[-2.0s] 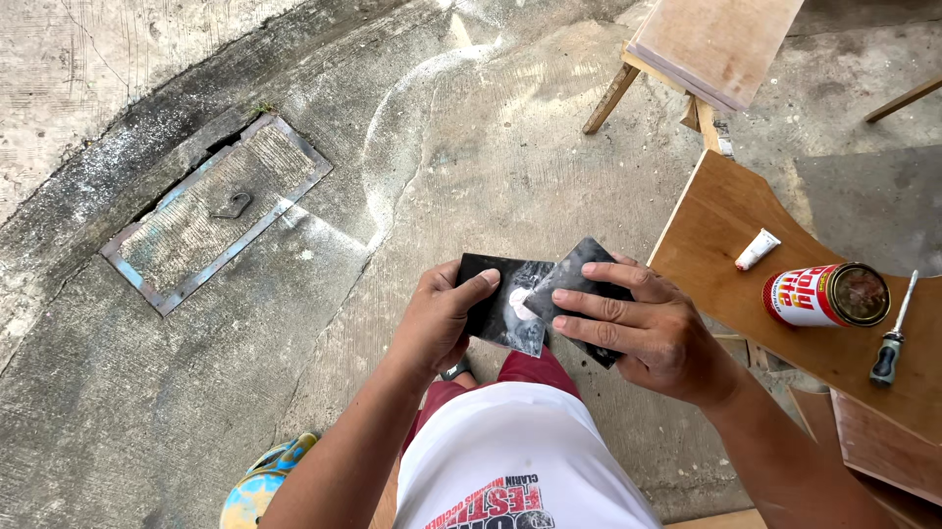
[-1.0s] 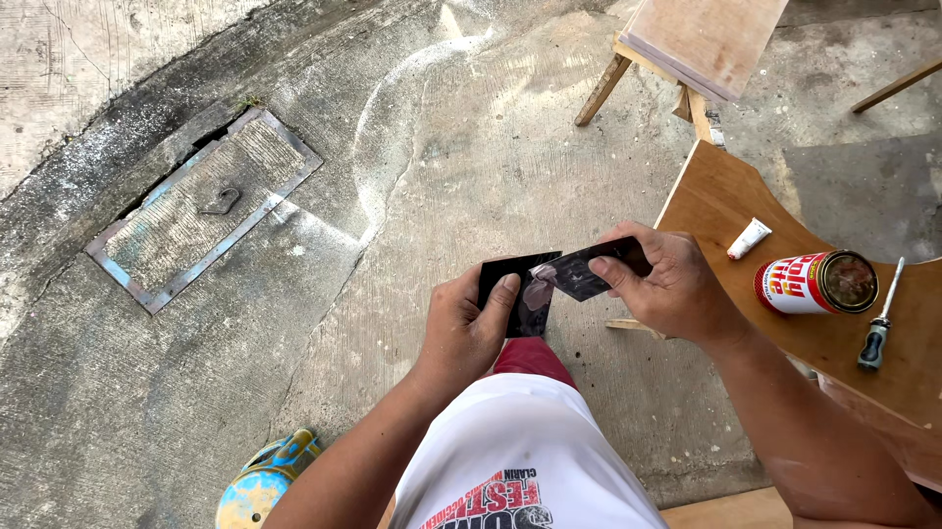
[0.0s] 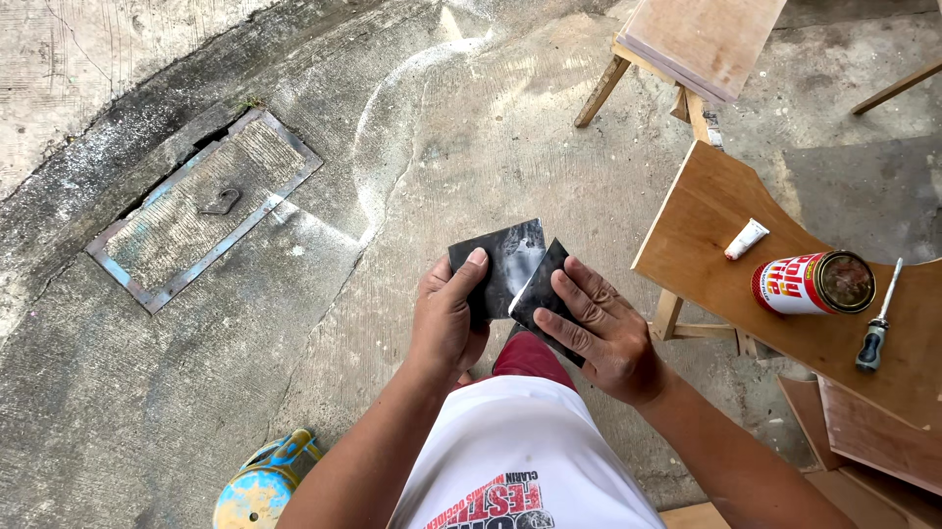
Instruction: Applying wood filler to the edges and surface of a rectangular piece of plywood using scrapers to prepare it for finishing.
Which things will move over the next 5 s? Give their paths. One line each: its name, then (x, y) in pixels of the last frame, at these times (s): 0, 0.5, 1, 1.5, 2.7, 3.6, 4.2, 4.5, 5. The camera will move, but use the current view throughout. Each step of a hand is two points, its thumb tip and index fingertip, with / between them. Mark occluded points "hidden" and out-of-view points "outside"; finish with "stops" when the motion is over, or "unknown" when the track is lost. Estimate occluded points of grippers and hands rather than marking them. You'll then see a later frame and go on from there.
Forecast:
dark metal scraper with a blob of filler: (499, 269) (506, 268) (499, 283) (491, 272) (512, 274) (521, 255) (616, 211) (674, 188) (675, 100)
dark metal scraper: (551, 298) (563, 288) (568, 272) (566, 305) (579, 284) (593, 254) (703, 216) (776, 177) (771, 74)
left hand: (484, 248)/(486, 259) (492, 242)/(492, 254) (482, 257)/(484, 265) (473, 240)/(479, 240) (502, 250)/(508, 267) (517, 231)/(518, 238) (617, 185)/(614, 195) (679, 162)/(672, 172) (677, 70)/(674, 83)
right hand: (561, 325)/(530, 315) (570, 315)/(539, 302) (570, 295)/(544, 285) (560, 299)/(551, 266) (586, 281)/(582, 260) (607, 280)/(563, 269) (709, 246)/(668, 229) (781, 215)/(745, 185) (775, 105)/(738, 82)

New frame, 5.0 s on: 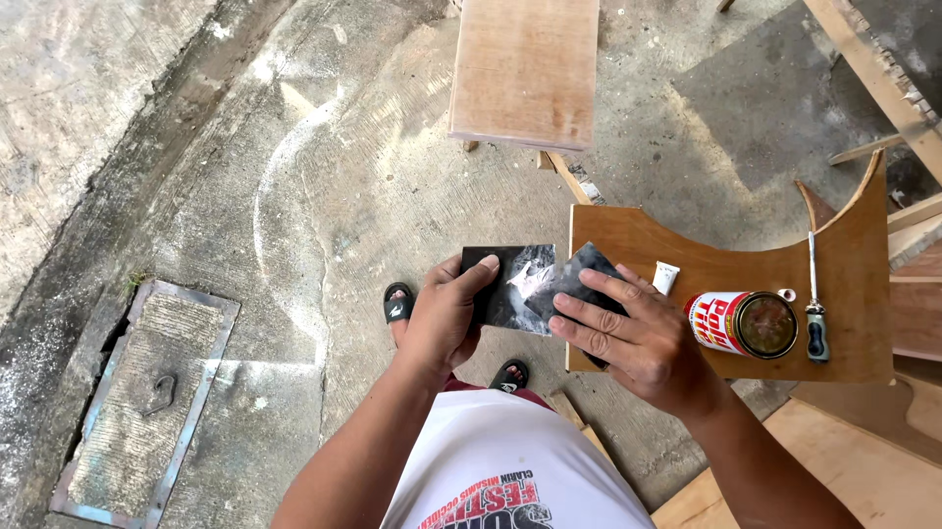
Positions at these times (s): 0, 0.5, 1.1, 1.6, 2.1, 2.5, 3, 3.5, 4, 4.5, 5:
dark metal scraper with a blob of filler: (509, 287) (412, 140) (452, 49) outside outside outside outside outside outside outside outside
dark metal scraper: (581, 295) (460, 118) (502, 10) outside outside outside outside outside outside outside outside
left hand: (497, 256)/(501, 265) (418, 109)/(420, 125) (461, 24)/(463, 45) outside outside outside outside outside outside outside outside
right hand: (600, 329)/(551, 323) (474, 146)/(434, 138) (507, 38)/(470, 23) outside outside outside outside outside outside outside outside

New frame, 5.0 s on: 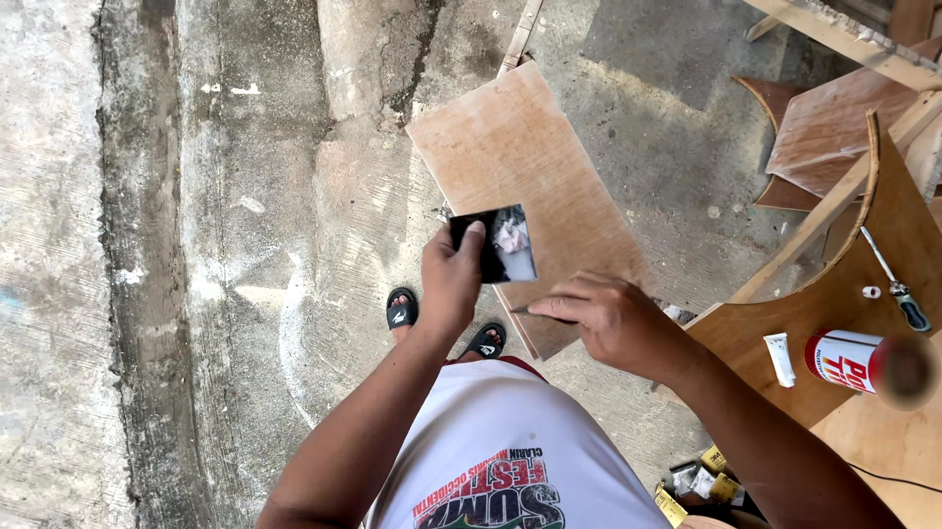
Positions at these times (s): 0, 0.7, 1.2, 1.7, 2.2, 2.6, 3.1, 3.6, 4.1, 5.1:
dark metal scraper with a blob of filler: (493, 244) (454, 237) (454, 225) (461, 247) (484, 284) (494, 281) (498, 289) (476, 292) (487, 271) (488, 248)
dark metal scraper: (539, 312) (488, 113) (493, 172) (478, 106) (527, 148) (539, 206) (511, 183) (577, 254) (570, 319) (570, 252)
left hand: (479, 226)/(484, 232) (451, 217)/(452, 216) (453, 206)/(455, 210) (453, 229)/(459, 223) (478, 265)/(478, 265) (490, 263)/(491, 265) (490, 266)/(491, 264) (468, 270)/(469, 268) (474, 258)/(475, 240) (479, 229)/(481, 227)
right hand: (575, 305)/(533, 309) (501, 114)/(479, 113) (519, 176)/(481, 169) (498, 108)/(470, 108) (549, 156)/(519, 152) (569, 221)/(526, 211) (532, 178)/(501, 181) (593, 261)/(564, 250) (586, 334)/(554, 320) (586, 269)/(571, 245)

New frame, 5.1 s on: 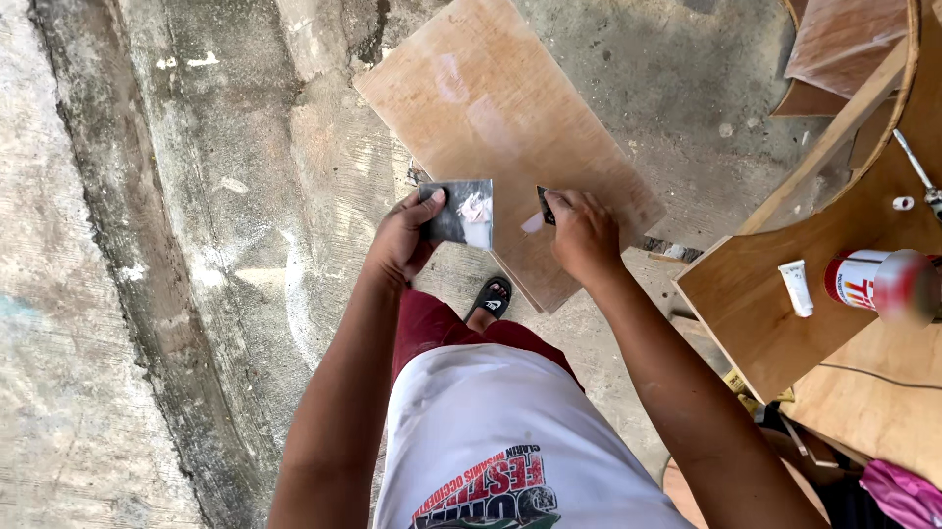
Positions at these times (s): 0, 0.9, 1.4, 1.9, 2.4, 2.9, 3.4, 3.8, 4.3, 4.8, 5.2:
dark metal scraper with a blob of filler: (456, 212) (452, 201) (436, 195) (419, 195) (395, 98) (382, 108) (406, 136) (412, 130) (414, 130) (413, 140) (401, 133)
dark metal scraper: (548, 204) (511, 267) (457, 221) (586, 218) (605, 232) (595, 207) (469, 196) (497, 219) (524, 254) (519, 206) (464, 203)
rectangular plywood panel: (508, 147) (508, 147) (508, 147) (508, 147) (509, 127) (486, 98) (483, 106) stops
left hand: (443, 191)/(446, 189) (445, 180)/(453, 185) (431, 167)/(440, 174) (404, 174)/(414, 175) (368, 91)/(378, 85) (355, 100)/(364, 96) (382, 131)/(387, 125) (387, 126)/(392, 120) (388, 128)/(391, 124) (386, 137)/(389, 132) (377, 130)/(382, 126)
right hand: (567, 221)/(548, 196) (529, 294)/(506, 259) (480, 237)/(451, 213) (588, 223)/(588, 207) (608, 228)/(612, 223) (595, 211)/(600, 211) (496, 189)/(467, 194) (519, 230)/(485, 223) (540, 266)/(508, 257) (556, 206)/(507, 199) (492, 195)/(460, 203)

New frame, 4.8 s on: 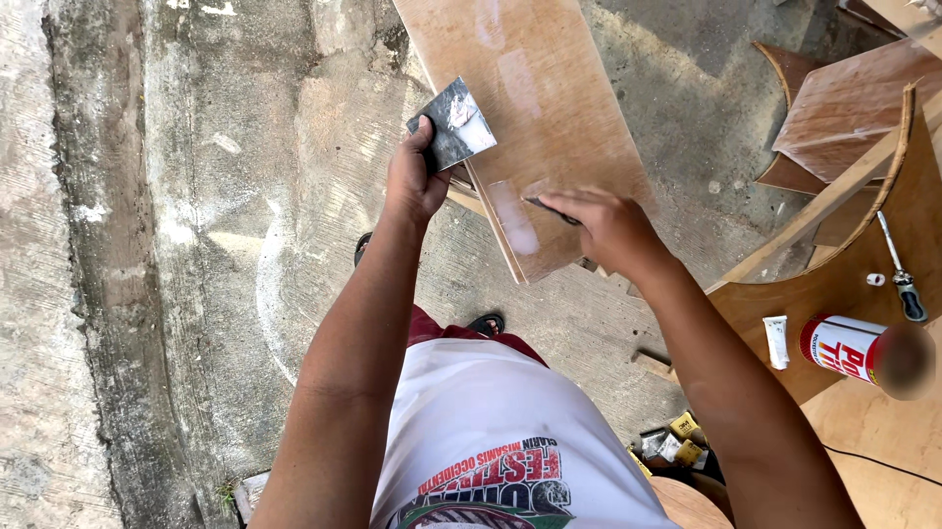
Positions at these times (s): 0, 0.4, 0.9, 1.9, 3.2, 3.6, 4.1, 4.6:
dark metal scraper with a blob of filler: (452, 126) (444, 116) (451, 116) (444, 109) (447, 116) (451, 115) (453, 114) (442, 154)
dark metal scraper: (552, 210) (496, 197) (544, 266) (525, 224) (528, 189) (580, 286) (575, 317) (552, 273)
left hand: (426, 118)/(430, 114) (422, 108)/(426, 106) (428, 108)/(429, 108) (420, 101)/(425, 101) (420, 103)/(430, 106) (424, 102)/(431, 105) (426, 101)/(432, 102) (420, 137)/(425, 137)
right hand: (587, 217)/(542, 201) (526, 195)/(491, 196) (559, 275)/(528, 261) (551, 239)/(506, 216) (552, 193)/(522, 180) (592, 292)/(565, 292) (584, 325)/(555, 320) (578, 286)/(547, 263)

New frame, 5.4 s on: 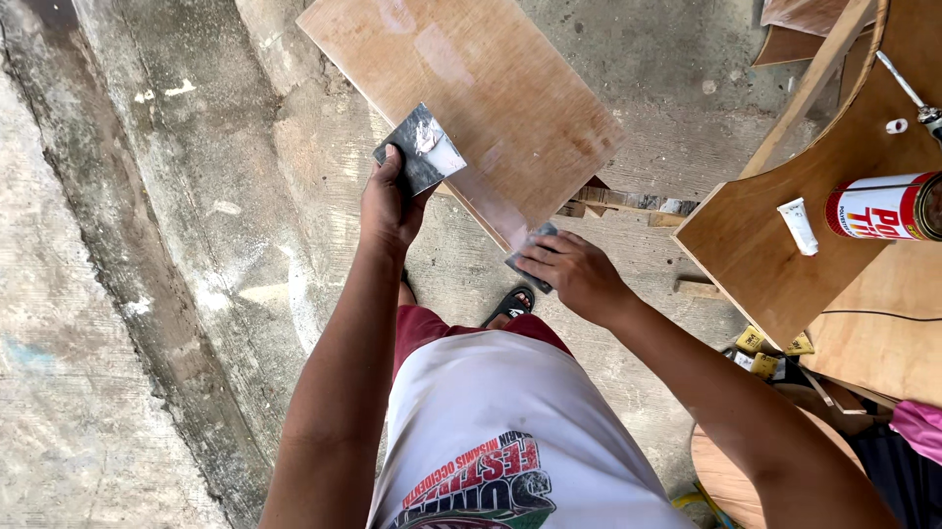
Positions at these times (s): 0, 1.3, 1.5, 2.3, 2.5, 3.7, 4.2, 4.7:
dark metal scraper with a blob of filler: (419, 151) (405, 152) (392, 178) (294, 174) (270, 146) (240, 81) (272, 43) (272, 43)
dark metal scraper: (534, 257) (576, 296) (644, 228) (400, 149) (295, 128) outside (301, 24) (336, 49)
left hand: (392, 145)/(398, 142) (376, 147)/(391, 143) (365, 174)/(377, 171) (269, 161)/(278, 164) (247, 134)/(263, 143) (212, 78)/(234, 67) (244, 52)/(273, 34) (244, 47)/(279, 32)
right hand: (545, 266)/(519, 264) (609, 289)/(566, 289) (648, 253)/(636, 221) (420, 162)/(380, 134) (341, 132)/(270, 112) outside/(288, 0) (324, 12)/(289, 19) (348, 47)/(321, 55)

